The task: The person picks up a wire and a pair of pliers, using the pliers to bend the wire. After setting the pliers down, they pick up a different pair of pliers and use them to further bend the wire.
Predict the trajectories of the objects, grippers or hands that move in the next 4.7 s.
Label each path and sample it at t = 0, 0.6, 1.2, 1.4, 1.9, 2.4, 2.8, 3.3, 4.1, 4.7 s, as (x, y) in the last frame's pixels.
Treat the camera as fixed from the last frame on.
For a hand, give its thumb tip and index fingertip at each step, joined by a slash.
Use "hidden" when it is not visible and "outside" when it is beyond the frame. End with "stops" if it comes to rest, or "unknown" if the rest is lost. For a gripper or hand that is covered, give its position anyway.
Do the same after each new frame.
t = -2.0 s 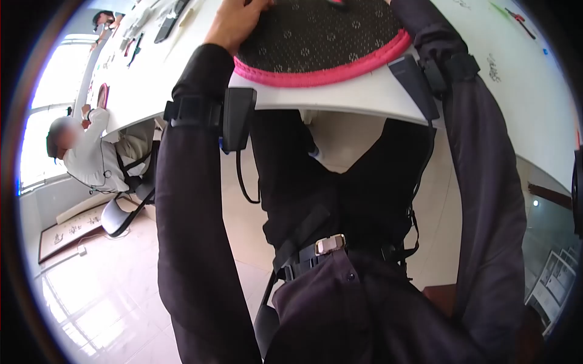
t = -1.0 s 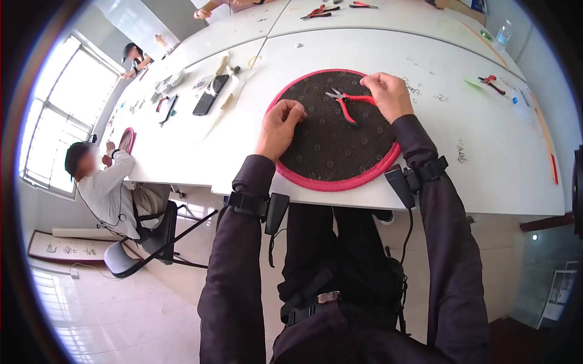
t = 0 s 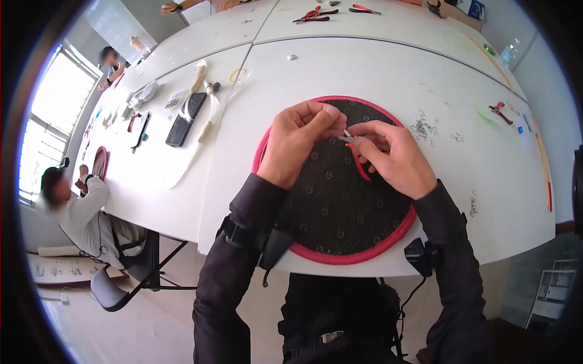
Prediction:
thin metal wire: (347, 130) (348, 129) (349, 111) (346, 120) (352, 119) (344, 120) (348, 121) (349, 126) (350, 133) (350, 134)
left hand: (330, 108)/(336, 116) (320, 117)/(326, 127) (333, 107)/(343, 115) (336, 114)/(343, 121) (330, 121)/(340, 124) (342, 132)/(347, 137) (346, 142)/(345, 137) (347, 138)/(348, 141) (341, 129)/(345, 133) (343, 127)/(346, 134)
right hand: (357, 142)/(353, 142) (379, 144)/(380, 139) (357, 114)/(352, 114) (347, 132)/(339, 140) (373, 117)/(363, 128) (358, 128)/(355, 136) (357, 132)/(359, 138) (366, 127)/(361, 137) (358, 129)/(354, 149) (351, 139)/(352, 155)

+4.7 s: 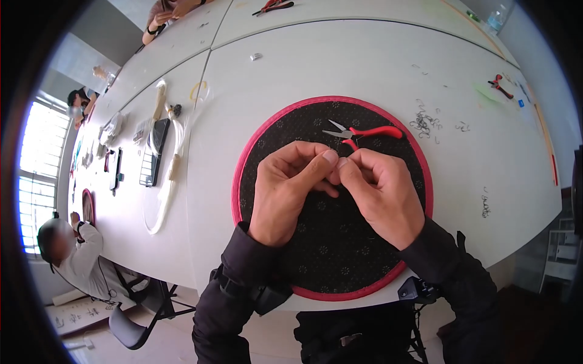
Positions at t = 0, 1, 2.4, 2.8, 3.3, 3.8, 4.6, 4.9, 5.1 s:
thin metal wire: (339, 157) (346, 161) (343, 157) (341, 153) (334, 156) (320, 147) (349, 164) (346, 162) (350, 154)
left hand: (329, 151)/(335, 156) (342, 165)/(344, 172) (342, 163)/(344, 168) (335, 159)/(340, 166) (320, 151)/(333, 155) (308, 150)/(319, 158) (335, 177)/(334, 176) (334, 175)/(330, 174) (333, 171)/(329, 167)
right hand: (342, 164)/(346, 182) (352, 157)/(352, 156) (351, 152)/(353, 156) (344, 153)/(349, 151) (333, 189)/(340, 188) (423, 105)/(404, 95) (377, 147)/(362, 136) (358, 154)/(355, 157) (367, 136)/(363, 146)

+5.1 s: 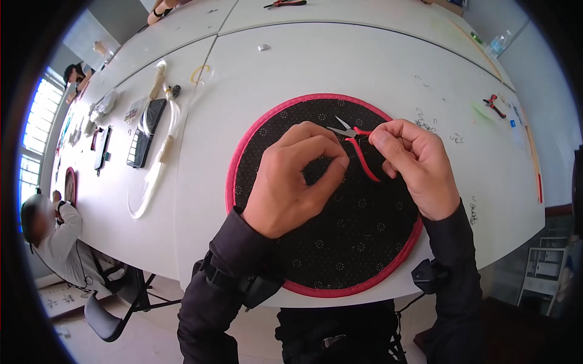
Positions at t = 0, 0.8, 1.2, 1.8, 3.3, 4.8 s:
thin metal wire: (358, 148) (353, 158) stops
right hand: (376, 133)/(370, 143) (365, 150)/(368, 156) (358, 158)/(359, 163) (355, 157)/(358, 167) (363, 150)/(363, 156) (361, 153)/(362, 158)

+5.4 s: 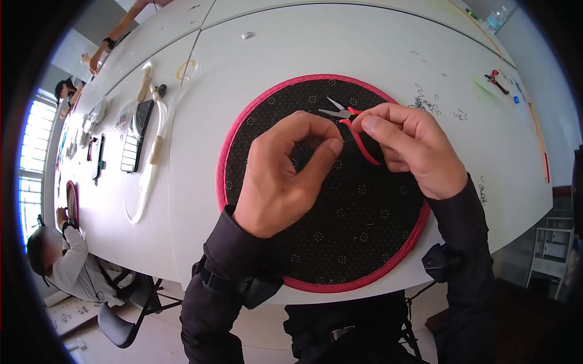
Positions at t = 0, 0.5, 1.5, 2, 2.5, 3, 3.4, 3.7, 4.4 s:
thin metal wire: (350, 133) (335, 140) (348, 141) (350, 142) (335, 136) (337, 138) (353, 145) (351, 141) (335, 135)
left hand: (334, 146)/(332, 142) (322, 133)/(320, 133) (334, 146)/(334, 142) (336, 146)/(335, 142) (319, 135)/(317, 130) (323, 140)/(324, 134) (342, 161)/(346, 153) (338, 152)/(335, 145) (319, 134)/(317, 129)
right hand: (366, 122)/(358, 135) (348, 147)/(349, 144) (357, 130)/(348, 136) (355, 133)/(350, 147) (345, 143)/(345, 148) (348, 146)/(351, 141) (355, 131)/(352, 134) (354, 132)/(350, 145) (346, 154)/(347, 150)

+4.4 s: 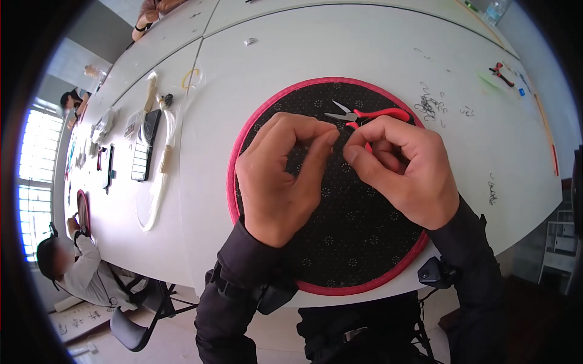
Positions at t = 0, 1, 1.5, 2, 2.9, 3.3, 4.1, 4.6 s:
thin metal wire: (342, 139) (345, 135) (351, 142) (349, 138) (347, 135) (351, 138) (357, 146) (344, 146)
left hand: (326, 139)/(323, 135) (328, 138)/(324, 134) (335, 153)/(333, 146) (333, 144)/(331, 137) (326, 140)/(326, 135) (328, 144)/(326, 139) (341, 163)/(340, 153) (329, 146)/(324, 139)
right hand: (353, 158)/(354, 154) (361, 141)/(362, 148) (364, 137)/(366, 135) (361, 142)/(359, 149) (365, 136)/(367, 140) (365, 143)/(368, 147) (367, 134)/(366, 143) (361, 151)/(360, 158)

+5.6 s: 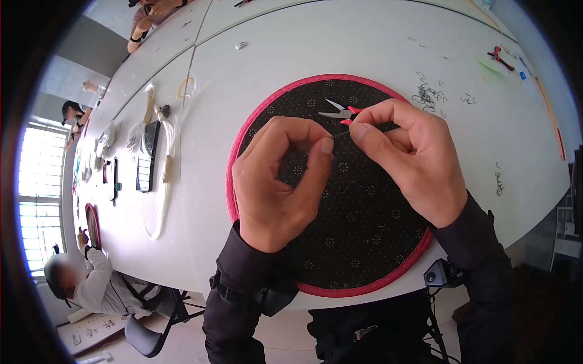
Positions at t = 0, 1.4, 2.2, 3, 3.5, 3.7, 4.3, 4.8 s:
thin metal wire: (341, 135) (339, 139) (343, 140) (335, 149) (342, 153) (348, 153) stops
left hand: (320, 145)/(317, 139) (326, 147)/(318, 143) (322, 149)/(321, 143) (323, 150)/(316, 142) (330, 159)/(331, 151) (334, 156)/(334, 154) (336, 160)/(336, 156) (336, 161)/(333, 156)
right hand: (361, 131)/(364, 138) (355, 141)/(356, 145) (361, 133)/(364, 142) (350, 153)/(349, 157) (353, 152)/(356, 149) (355, 144)/(354, 145) (362, 143)/(362, 151) (361, 149)/(359, 153)

